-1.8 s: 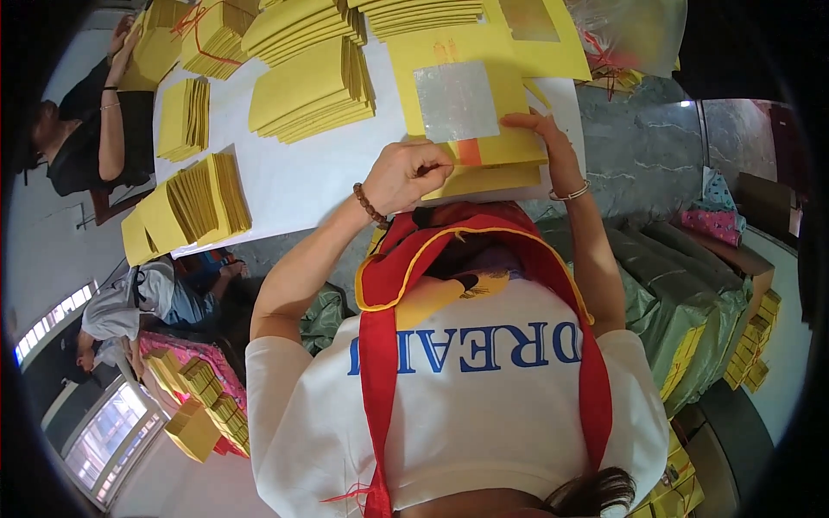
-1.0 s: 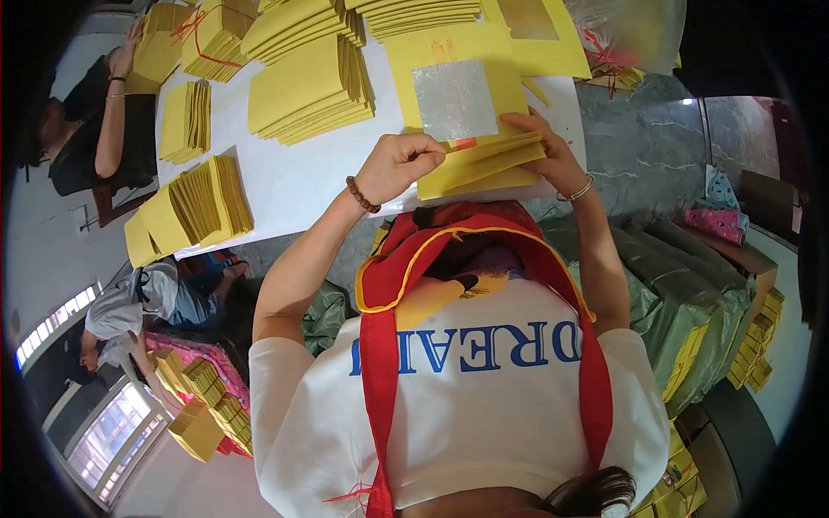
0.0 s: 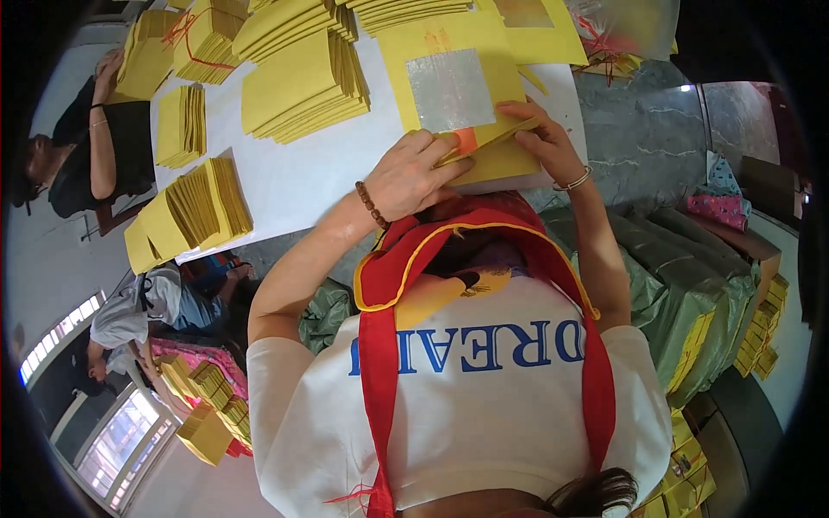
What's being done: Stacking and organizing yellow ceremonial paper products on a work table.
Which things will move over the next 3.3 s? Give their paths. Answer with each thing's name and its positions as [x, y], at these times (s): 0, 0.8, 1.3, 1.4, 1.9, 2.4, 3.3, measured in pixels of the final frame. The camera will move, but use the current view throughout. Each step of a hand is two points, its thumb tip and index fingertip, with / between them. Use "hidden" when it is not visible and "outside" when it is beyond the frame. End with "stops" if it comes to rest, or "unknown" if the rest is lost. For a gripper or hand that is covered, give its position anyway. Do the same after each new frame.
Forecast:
yellow joss paper sheets with silver foil: [453, 88] [458, 90] [458, 131] [460, 118] [458, 98] [454, 96] [453, 92]
left hand: [446, 192]/[470, 162] [428, 156]/[433, 115] [410, 175]/[426, 154] [411, 156]/[415, 145] [409, 110]/[396, 131] [406, 107]/[398, 122] [404, 113]/[390, 95]
right hand: [514, 137]/[502, 111] [517, 131]/[508, 117] [518, 172]/[510, 154] [515, 164]/[510, 146] [500, 105]/[503, 77] [496, 98]/[500, 77] [491, 95]/[499, 79]

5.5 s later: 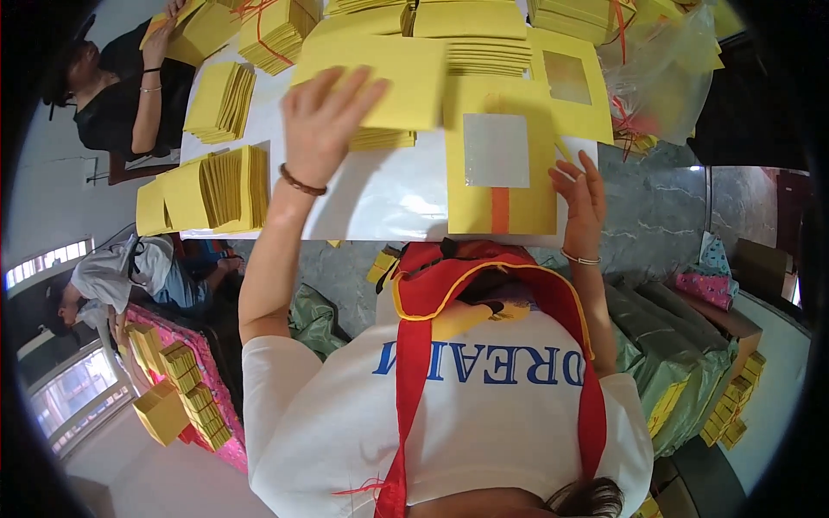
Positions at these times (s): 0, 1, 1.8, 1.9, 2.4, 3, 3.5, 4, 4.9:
yellow joss paper sheets with silver foil: [369, 82] [357, 97] [353, 85] stops
left hand: [355, 113]/[387, 84] [344, 130]/[364, 97] [479, 234]/[498, 217] [481, 230]/[492, 217] [480, 204]/[478, 203] [478, 198]/[486, 185] [478, 237]/[506, 215] [479, 236]/[502, 210] [489, 236]/[495, 216]
right hand: [583, 176]/[580, 152] [537, 185]/[534, 168] [532, 198]/[531, 181] [538, 198]/[534, 182] [569, 193]/[535, 180] [529, 192]/[532, 179] [528, 199]/[534, 181] [528, 198]/[532, 180] [534, 192]/[534, 179]

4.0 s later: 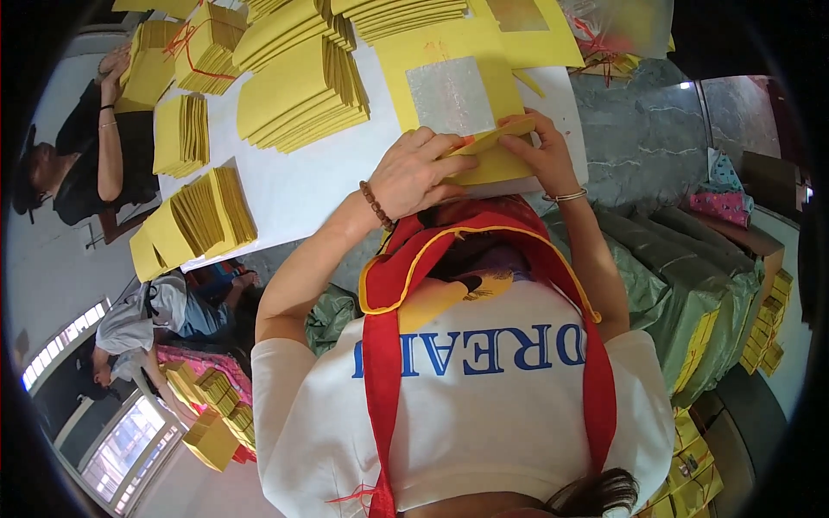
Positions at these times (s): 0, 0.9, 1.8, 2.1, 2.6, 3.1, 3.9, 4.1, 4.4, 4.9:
yellow joss paper sheets with silver foil: [455, 97] [455, 99] [455, 97] [456, 98] [455, 97] [457, 98] [467, 112] [466, 127] [463, 131] [460, 117]
left hand: [456, 194]/[473, 162] [467, 192]/[467, 169] [461, 163]/[465, 149] [466, 176]/[463, 159] [466, 171]/[465, 160] [425, 163]/[434, 126] [416, 139]/[437, 118] [419, 160]/[433, 137] [420, 179]/[420, 158] [414, 136]/[415, 140]
right hand: [501, 143]/[502, 123] [505, 134]/[504, 121] [518, 146]/[508, 125] [506, 143]/[503, 123] [512, 153]/[508, 127] [510, 139]/[508, 123] [520, 133]/[522, 102] [514, 147]/[514, 123] [508, 162]/[504, 149] [505, 140]/[516, 107]

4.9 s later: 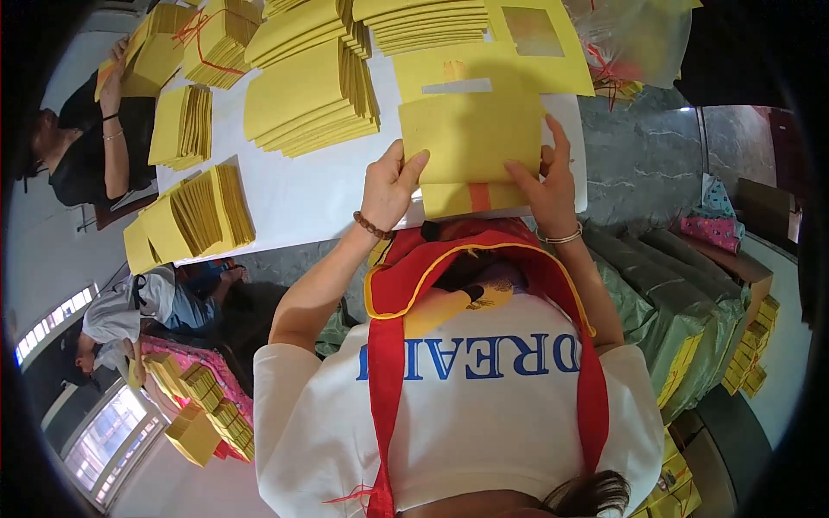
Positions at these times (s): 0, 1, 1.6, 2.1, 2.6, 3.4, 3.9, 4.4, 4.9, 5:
left hand: [424, 153]/[424, 156] [420, 144]/[405, 122] [421, 145]/[419, 127] [422, 143]/[423, 129] [421, 143]/[423, 128] [422, 143]/[425, 129] [425, 142]/[428, 129] [423, 142]/[425, 129] stops
right hand: [512, 165]/[526, 133] [506, 160]/[519, 127] [510, 158]/[516, 130] [511, 155]/[514, 132] [510, 156]/[512, 138] [512, 153]/[513, 139] [514, 155]/[516, 141] [513, 153]/[518, 137] stops

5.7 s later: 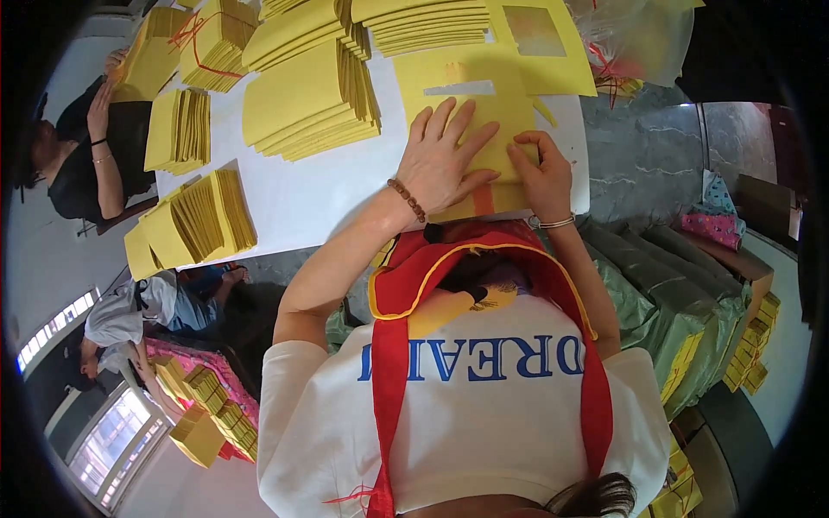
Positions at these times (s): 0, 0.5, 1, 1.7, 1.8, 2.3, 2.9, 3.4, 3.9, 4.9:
yellow joss paper sheets with silver foil: [473, 139] [472, 139] [475, 139] [473, 141] [474, 140] [476, 140] [473, 139] [307, 81] [310, 87] [297, 91]
left hand: [490, 171]/[493, 127] [485, 176]/[500, 133] [472, 155]/[481, 118] [496, 186]/[502, 138] [495, 185]/[502, 136] [492, 189]/[500, 137] [472, 176]/[493, 136] [286, 123]/[305, 73] [295, 121]/[312, 83] [456, 218]/[479, 179]
right hand: [512, 147]/[518, 140] [488, 201]/[492, 166] [477, 215]/[473, 176] [476, 218]/[483, 180] [481, 220]/[487, 179] [498, 221]/[510, 173] [536, 194]/[557, 148] [500, 198]/[508, 161] stops

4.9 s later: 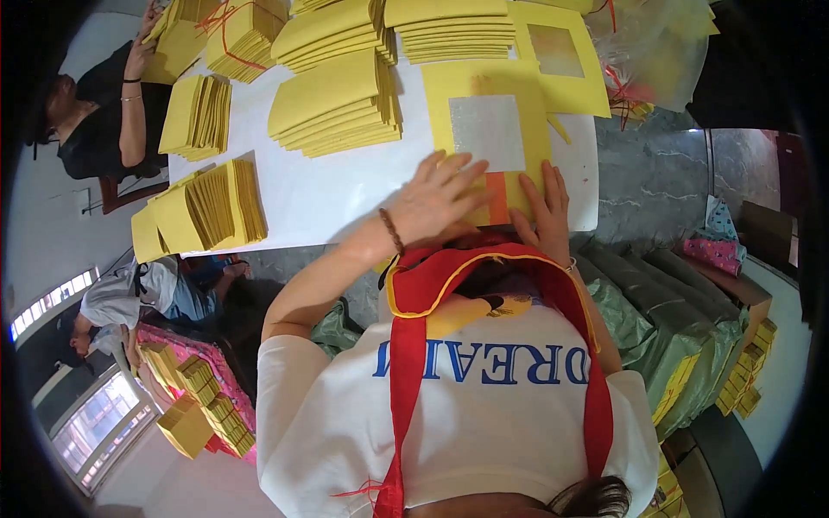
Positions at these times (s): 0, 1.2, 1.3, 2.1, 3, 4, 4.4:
left hand: [468, 227]/[494, 189] [471, 211]/[482, 199] stops

